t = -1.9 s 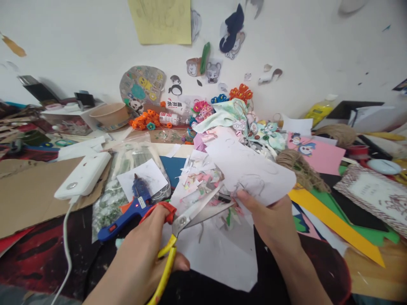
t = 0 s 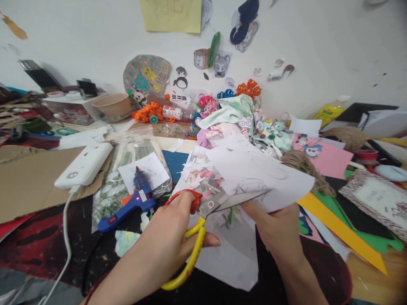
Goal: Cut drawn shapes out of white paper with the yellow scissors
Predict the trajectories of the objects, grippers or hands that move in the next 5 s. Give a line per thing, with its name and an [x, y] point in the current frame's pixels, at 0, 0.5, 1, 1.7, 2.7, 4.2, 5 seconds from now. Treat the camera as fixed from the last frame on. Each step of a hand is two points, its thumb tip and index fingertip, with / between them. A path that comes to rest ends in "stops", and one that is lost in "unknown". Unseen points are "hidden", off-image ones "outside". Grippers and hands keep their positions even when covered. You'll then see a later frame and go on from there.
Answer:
scissors with yellow and red handles: [211, 205] [212, 205] [213, 206] [203, 209] stops
white paper with pencil-drawn shapes: [259, 174] [260, 174] [260, 174] [258, 178] [258, 179] [251, 178] [252, 178]
left hand: [210, 232]/[196, 215] [206, 227]/[195, 216] [203, 228]/[197, 218] [197, 232]/[188, 217] [195, 232]/[183, 218] [197, 230]/[184, 220] [199, 230]/[186, 221]
right hand: [239, 195]/[247, 175] [239, 194]/[248, 174] [239, 194]/[249, 174] [236, 197]/[243, 179] [236, 200]/[242, 186] [234, 205]/[243, 219] [234, 204]/[244, 219]

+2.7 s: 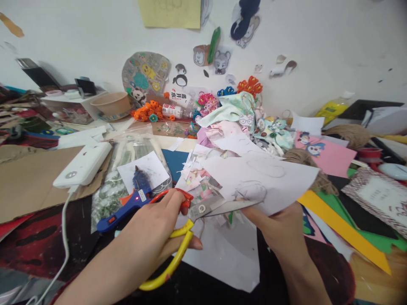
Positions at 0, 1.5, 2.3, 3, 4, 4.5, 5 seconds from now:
scissors with yellow and red handles: [202, 209] [201, 209] [202, 210] [204, 211] [202, 211] [175, 212] [208, 198]
left hand: [195, 232]/[183, 218] [197, 231]/[184, 220] [199, 230]/[186, 221] [199, 232]/[189, 222] [194, 233]/[191, 219] [200, 218]/[187, 223] [234, 206]/[215, 214]
right hand: [237, 200]/[243, 185] [235, 205]/[244, 219] [235, 204]/[245, 220] [235, 202]/[244, 219] [238, 200]/[245, 210] [243, 198]/[244, 212] [238, 212]/[239, 217]

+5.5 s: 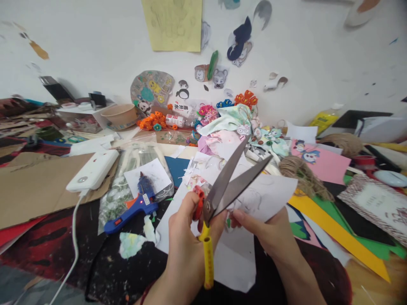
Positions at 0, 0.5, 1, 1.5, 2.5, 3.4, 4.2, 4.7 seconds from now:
scissors with yellow and red handles: [211, 205] [183, 199] [199, 212] [212, 208] [212, 208] [214, 208] stops
white paper with pencil-drawn shapes: [254, 186] [260, 180] [269, 185] [268, 187] [270, 186] [272, 186] stops
left hand: [224, 209]/[208, 221] [184, 212]/[173, 207] [189, 236]/[186, 217] [208, 234]/[198, 212] [211, 232]/[200, 210] [216, 234]/[199, 212] [213, 232]/[203, 217] [211, 232]/[204, 218]
right hand: [231, 211]/[236, 216] [238, 198]/[241, 205] [240, 196]/[245, 189] [237, 201]/[246, 189] [238, 201]/[247, 185] [238, 201]/[246, 188] [238, 198]/[246, 182] [238, 199]/[246, 180]

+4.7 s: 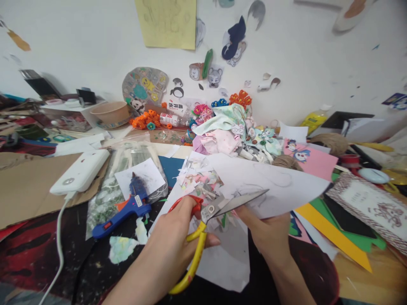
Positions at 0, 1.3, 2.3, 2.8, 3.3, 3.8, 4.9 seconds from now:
left hand: [205, 233]/[198, 219] [202, 228]/[194, 212] [214, 228]/[204, 212] [211, 228]/[203, 213] [209, 229]/[202, 214] [209, 233]/[203, 208] [204, 222]/[196, 209]
right hand: [232, 199]/[240, 180] [235, 198]/[243, 182] [236, 198]/[234, 190] [236, 200]/[241, 181] [235, 199]/[233, 183] [232, 199]/[247, 177] [227, 215]/[224, 191]

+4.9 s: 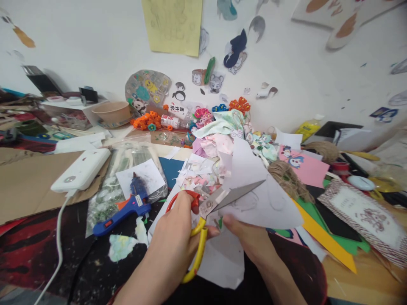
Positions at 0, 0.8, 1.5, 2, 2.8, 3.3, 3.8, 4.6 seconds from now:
scissors with yellow and red handles: [209, 205] [197, 146] [195, 164] [129, 114] [198, 57] [240, 83] [249, 96] [251, 91]
white paper with pencil-drawn shapes: [257, 191] [260, 121] [275, 142] [282, 78] [254, 114] [266, 117] [285, 93] [277, 102]
left hand: [203, 223]/[196, 210] [189, 161]/[176, 156] [188, 183]/[176, 170] [135, 126]/[117, 128] [229, 68]/[209, 69] [238, 97]/[216, 78] [244, 111]/[227, 90] [260, 108]/[229, 90]
right hand: [225, 216]/[223, 194] outside [239, 115]/[216, 115] outside/[317, 7] [289, 98]/[290, 91] [310, 80]/[311, 79] [318, 77]/[330, 52] [312, 78]/[314, 68]

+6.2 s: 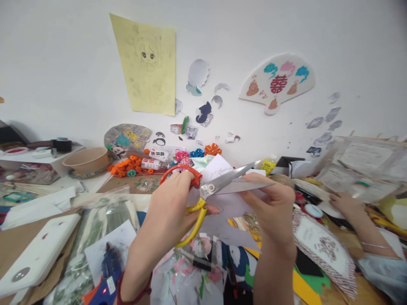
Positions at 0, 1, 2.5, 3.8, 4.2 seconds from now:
scissors with yellow and red handles: [210, 188] [210, 190] [203, 186] [163, 162] [154, 161]
white paper with pencil-drawn shapes: [226, 203] [227, 205] [219, 207] [205, 187] [204, 185]
left hand: [217, 205]/[195, 191] [217, 208]/[195, 192] [202, 198]/[185, 198] [181, 170]/[168, 177] [172, 168]/[158, 175]
right hand: [236, 187]/[236, 184] [238, 189]/[238, 187] [227, 182]/[225, 181] [220, 185]/[223, 164] [222, 173]/[224, 180]

